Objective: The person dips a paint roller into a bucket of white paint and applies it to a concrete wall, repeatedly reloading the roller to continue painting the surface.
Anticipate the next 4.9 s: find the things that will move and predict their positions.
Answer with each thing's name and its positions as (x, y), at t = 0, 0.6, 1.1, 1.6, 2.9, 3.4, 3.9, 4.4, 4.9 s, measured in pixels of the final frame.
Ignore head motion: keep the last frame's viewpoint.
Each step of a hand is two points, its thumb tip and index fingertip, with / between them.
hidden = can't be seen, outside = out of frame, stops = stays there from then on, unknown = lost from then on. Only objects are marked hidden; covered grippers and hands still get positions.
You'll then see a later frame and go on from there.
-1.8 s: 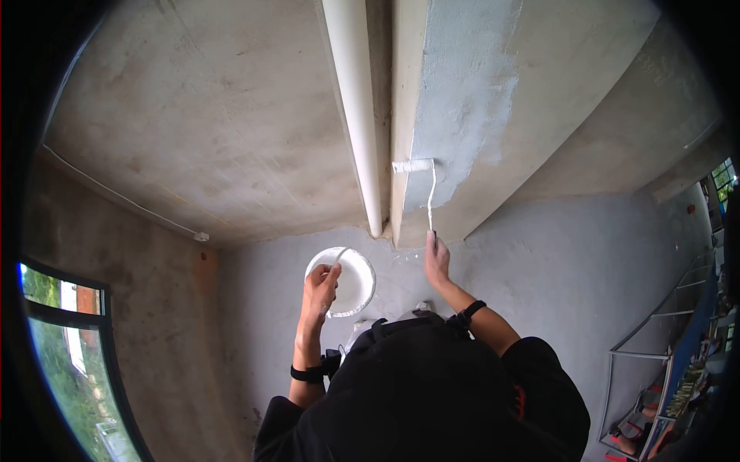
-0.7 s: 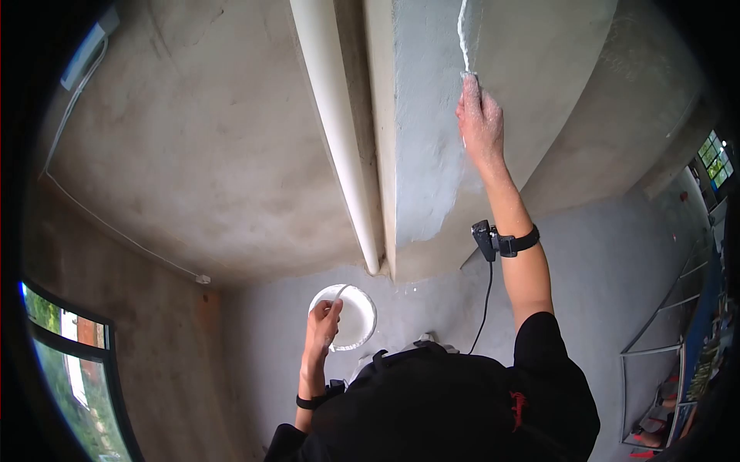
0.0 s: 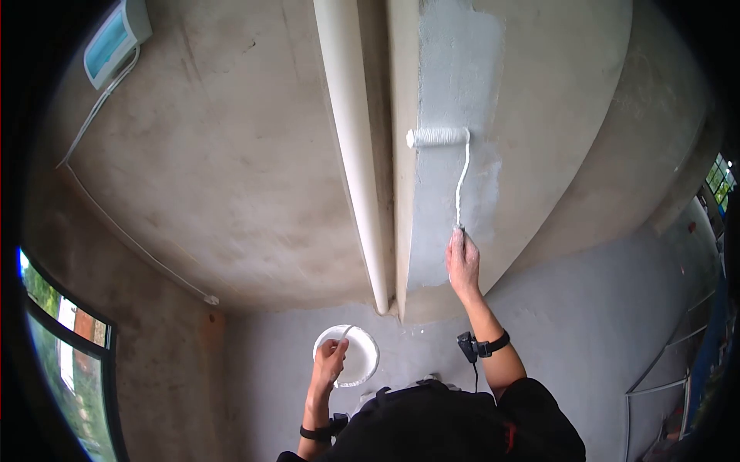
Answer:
small white paint roller: (464, 174) (439, 256) (438, 269) (466, 183) (454, 211) (435, 265) (463, 181) (495, 44) (487, 92)
right hand: (458, 232)/(453, 250) (438, 300)/(430, 316) (437, 311)/(431, 326) (462, 241)/(452, 259) (449, 264)/(440, 281) (432, 307)/(427, 323) (454, 238)/(442, 258) (489, 112)/(474, 143) (482, 159)/(470, 189)

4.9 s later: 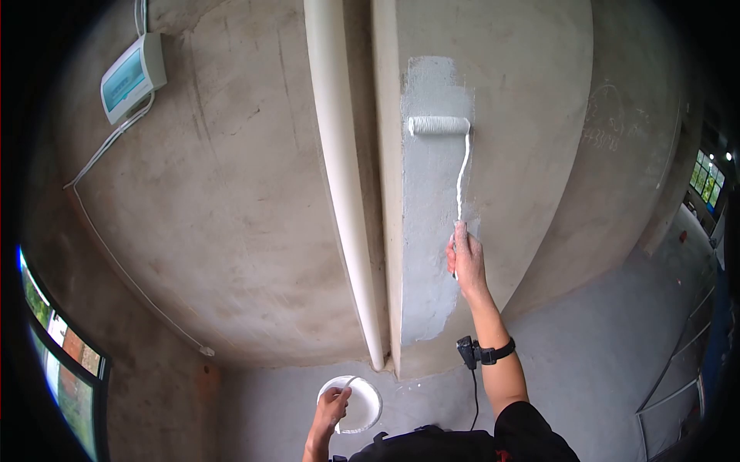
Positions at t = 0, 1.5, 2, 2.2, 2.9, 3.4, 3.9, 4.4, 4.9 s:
small white paint roller: (464, 165) (454, 319) (482, 268) (494, 232) (472, 280) (466, 292) (486, 214) (532, 148) (500, 199)
white paint bucket: (350, 404) (352, 403) (352, 402) (354, 402) (352, 401) (359, 401) (356, 403) (350, 428) (352, 412)
left hand: (349, 390)/(349, 396) (348, 390)/(347, 397) (350, 390)/(349, 396) (350, 389)/(349, 396) (352, 386)/(351, 393) (353, 386)/(353, 394) (353, 390)/(352, 397) (348, 414)/(348, 419) (351, 398)/(349, 404)
right hand: (461, 224)/(453, 249) (453, 353)/(449, 371) (481, 307)/(474, 325) (495, 277)/(486, 299) (475, 319)/(470, 341) (470, 329)/(467, 346) (485, 267)/(477, 288) (523, 220)/(508, 251) (498, 258)/(488, 281)

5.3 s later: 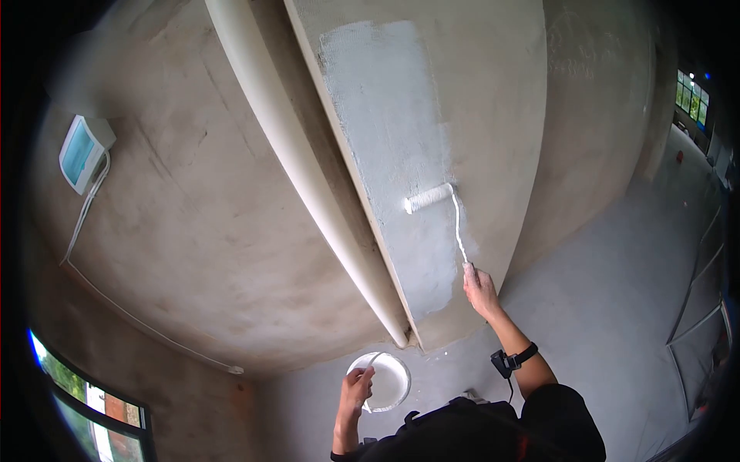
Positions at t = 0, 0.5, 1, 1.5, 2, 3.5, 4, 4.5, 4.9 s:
small white paint roller: (458, 221) (456, 281) (455, 268) (455, 164) (443, 67) (453, 278) (446, 211) (421, 85) (427, 114)
right hand: (468, 265)/(469, 287) (467, 312)/(470, 323) (464, 303)/(463, 321) (463, 214)/(461, 237) (460, 124)/(464, 158) (461, 311)/(465, 324) (455, 259)/(455, 278) (432, 147)/(433, 179) (436, 173)/(437, 205)

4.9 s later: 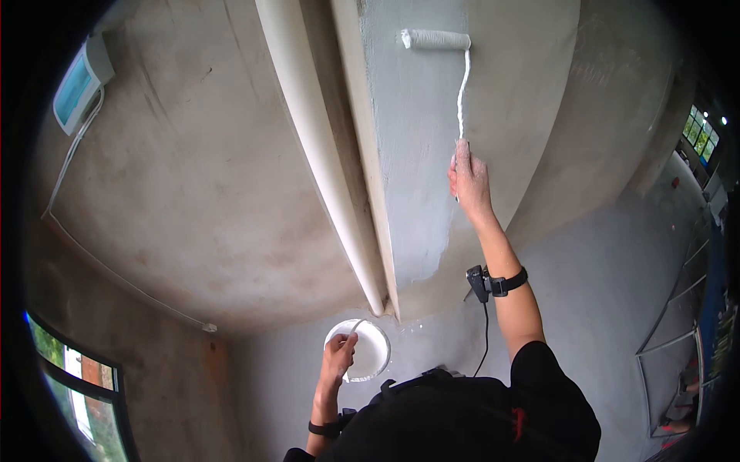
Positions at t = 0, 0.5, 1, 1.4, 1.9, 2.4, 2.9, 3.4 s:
small white paint roller: (464, 82) (444, 221) (440, 271) (438, 282) (434, 280) (433, 254) (430, 208) (432, 252)
white paint bucket: (357, 350) (360, 347) (361, 344) (361, 343) (372, 343) (371, 342) stops
right hand: (462, 142)/(457, 175) (448, 261)/(448, 279) (446, 296)/(450, 308) (444, 299)/(451, 314) (442, 304)/(441, 309) (445, 288)/(444, 306) (441, 257)/(435, 276) (444, 290)/(441, 305)

